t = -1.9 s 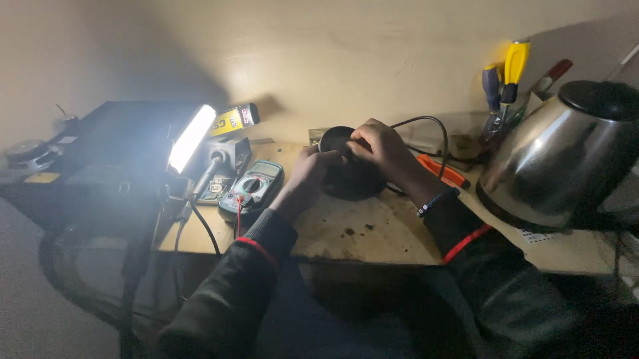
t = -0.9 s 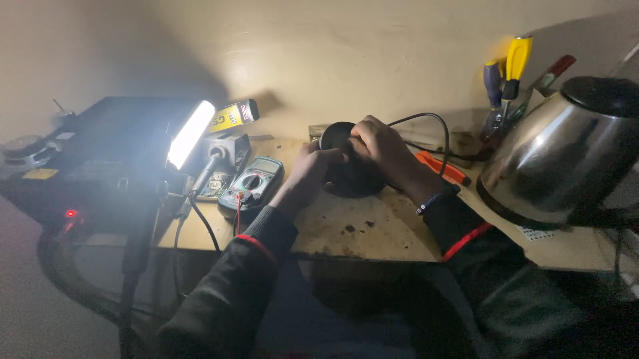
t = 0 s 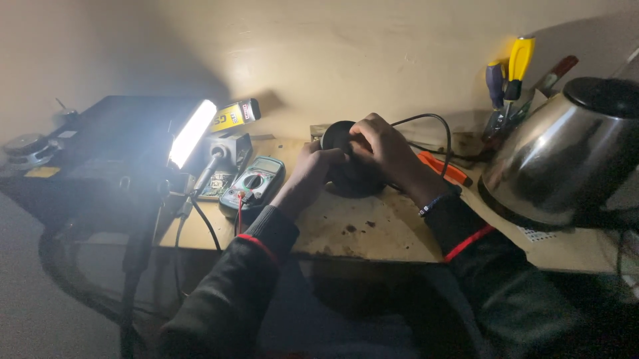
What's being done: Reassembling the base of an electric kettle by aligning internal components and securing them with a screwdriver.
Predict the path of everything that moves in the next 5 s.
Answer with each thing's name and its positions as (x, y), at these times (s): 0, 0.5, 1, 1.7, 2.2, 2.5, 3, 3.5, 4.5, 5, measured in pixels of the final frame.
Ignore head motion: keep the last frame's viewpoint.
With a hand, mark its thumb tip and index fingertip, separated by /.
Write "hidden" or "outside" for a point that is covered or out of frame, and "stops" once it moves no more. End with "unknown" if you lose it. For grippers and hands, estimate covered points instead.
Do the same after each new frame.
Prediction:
round black kettle base: (352, 159) (345, 154) (335, 149) (342, 153) stops
yellow and black screwdriver: (514, 86) (514, 86) (514, 86) (514, 86) (507, 68) (481, 36) (393, 100) (392, 99) (384, 98) (372, 101)
left hand: (344, 159)/(343, 155) (333, 152)/(334, 150) (330, 145)/(328, 142) (342, 152)/(338, 148) (344, 153)/(341, 149) (344, 151)/(338, 143) (340, 156)/(332, 141) (339, 156)/(332, 141) stops
right hand: (351, 144)/(352, 135) (368, 141)/(364, 146) (370, 172)/(366, 175) (487, 88)/(543, 62) (498, 70)/(523, 45) (465, 44)/(506, 3) (401, 80)/(435, 45) (398, 84)/(433, 40) (397, 84)/(419, 41) (388, 87)/(407, 38)

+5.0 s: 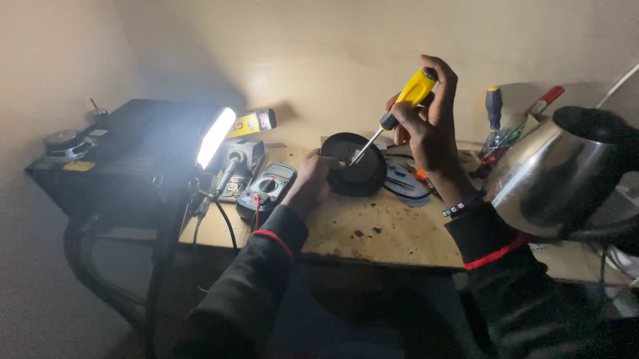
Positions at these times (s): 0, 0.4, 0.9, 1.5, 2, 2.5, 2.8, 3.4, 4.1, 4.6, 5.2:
yellow and black screwdriver: (392, 117) (392, 120) (392, 120) (378, 123) (379, 121) (379, 124) (384, 122) (389, 122) (386, 123) (433, 126) (474, 152)
left hand: (343, 165)/(337, 154) (349, 165)/(341, 148) (354, 167)/(343, 151) (350, 170)/(343, 156) (344, 166)/(339, 159) (345, 165)/(337, 169) (345, 164)/(338, 166) (344, 165)/(338, 167) (343, 166)/(339, 167) (349, 163)/(333, 164) (339, 153)/(326, 155)
right hand: (401, 105)/(420, 64) (393, 114)/(418, 67) (394, 113)/(416, 69) (377, 87)/(379, 90) (374, 96)/(375, 85) (393, 108)/(376, 115) (379, 87)/(378, 92) (378, 93)/(388, 86) (392, 118)/(386, 89) (447, 104)/(445, 95) (496, 133)/(514, 131)

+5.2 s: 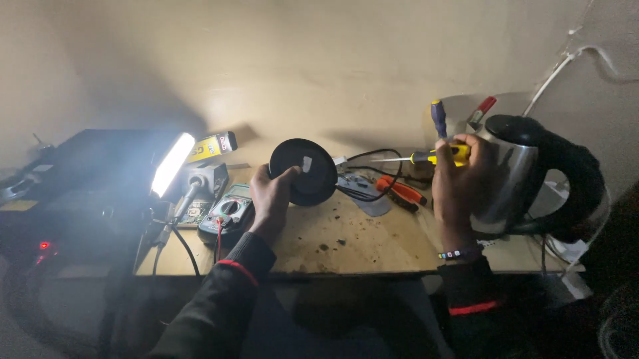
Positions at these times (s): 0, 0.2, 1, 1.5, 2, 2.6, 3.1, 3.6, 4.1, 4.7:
round black kettle base: (304, 173) (303, 173) (303, 174) (304, 173) (308, 175) (313, 164) (330, 159) (330, 157) (326, 163) (325, 166)
yellow and black screwdriver: (422, 158) (430, 135) (447, 93) (443, 109) (439, 124) stops
left hand: (301, 167)/(289, 169) (300, 168)/(288, 169) (296, 170)/(287, 167) (301, 168)/(289, 169) (298, 163)/(294, 168) (322, 179)/(303, 153) (332, 185)/(307, 150) (317, 172)/(293, 154) (317, 166)/(311, 164) (315, 159)/(312, 159)
right hand: (441, 139)/(456, 136) (442, 104)/(461, 91) (437, 74)/(441, 50) (403, 109)/(398, 96) (306, 198)/(311, 164) (312, 178)/(306, 170) (319, 168)/(329, 162) (333, 170)/(336, 154) (325, 160)/(328, 149) (329, 167)/(329, 157)

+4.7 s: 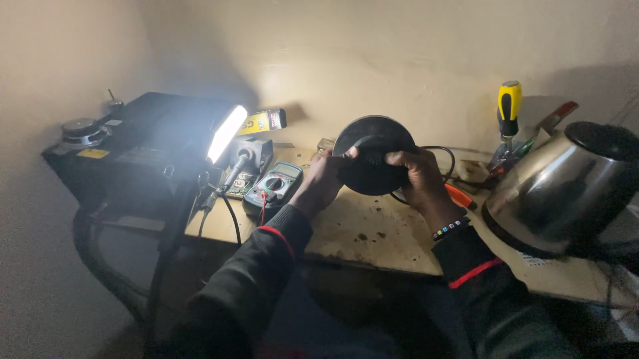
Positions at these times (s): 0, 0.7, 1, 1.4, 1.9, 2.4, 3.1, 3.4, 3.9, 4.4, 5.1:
left hand: (365, 146)/(361, 146) (367, 155)/(362, 151) (365, 161)/(362, 152) (359, 149)/(358, 144) (355, 145)/(351, 136) (358, 149)/(352, 143) (359, 151)/(355, 142) (356, 149)/(350, 136) (356, 151)/(349, 136) (381, 172)/(371, 145) (374, 173)/(369, 151)
right hand: (379, 156)/(380, 145) (383, 152)/(386, 148) (386, 149)/(393, 148) (382, 147)/(389, 149) (369, 159)/(390, 128) (393, 155)/(413, 123) (395, 142)/(398, 125) (397, 142)/(401, 124) (399, 138)/(396, 135) (407, 132)/(399, 135) (397, 128)/(396, 127)

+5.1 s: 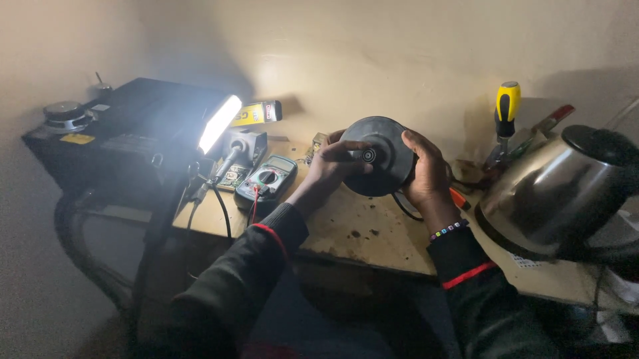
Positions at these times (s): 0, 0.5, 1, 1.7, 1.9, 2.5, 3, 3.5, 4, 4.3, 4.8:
round black kettle base: (376, 157) (377, 157) (376, 159) (374, 158) (375, 156) (372, 152) (372, 153) (373, 148) (358, 152) (347, 167) (349, 167)
left hand: (372, 171)/(367, 148) (371, 171)/(364, 148) (373, 172)/(365, 148) (372, 164)/(357, 131) (366, 161)/(361, 158) (365, 157)/(356, 149) (361, 150)/(354, 149) (367, 143)/(357, 143) (345, 142)/(347, 148) (347, 158)/(343, 158) (354, 162)/(341, 139)
right hand: (397, 125)/(395, 124) (393, 126)/(390, 130) (396, 133)/(391, 135) (388, 143)/(386, 136) (392, 141)/(390, 135) (382, 138)/(381, 136) (379, 141)/(382, 142) (379, 153)/(391, 144) (366, 164)/(364, 153) (369, 183)/(357, 179) (391, 160)/(377, 155)

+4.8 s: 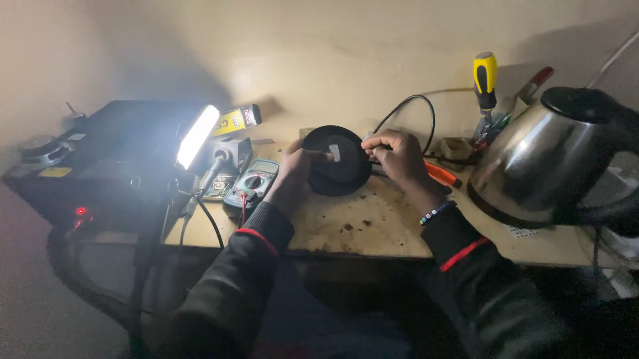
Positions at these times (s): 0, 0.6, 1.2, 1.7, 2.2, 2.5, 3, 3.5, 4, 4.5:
yellow and black screwdriver: (486, 98) (486, 98) (515, 48) (399, 115) (396, 123) (391, 121) (385, 121) (381, 120) (388, 120) (381, 120)
right hand: (377, 148)/(362, 145) (446, 109)/(444, 95) (509, 44)/(536, 26) (411, 97)/(437, 63) (407, 106)/(435, 75) (401, 106)/(429, 73) (377, 88)/(407, 80) (389, 105)/(387, 103) (396, 78)/(409, 86) (381, 115)/(386, 96)

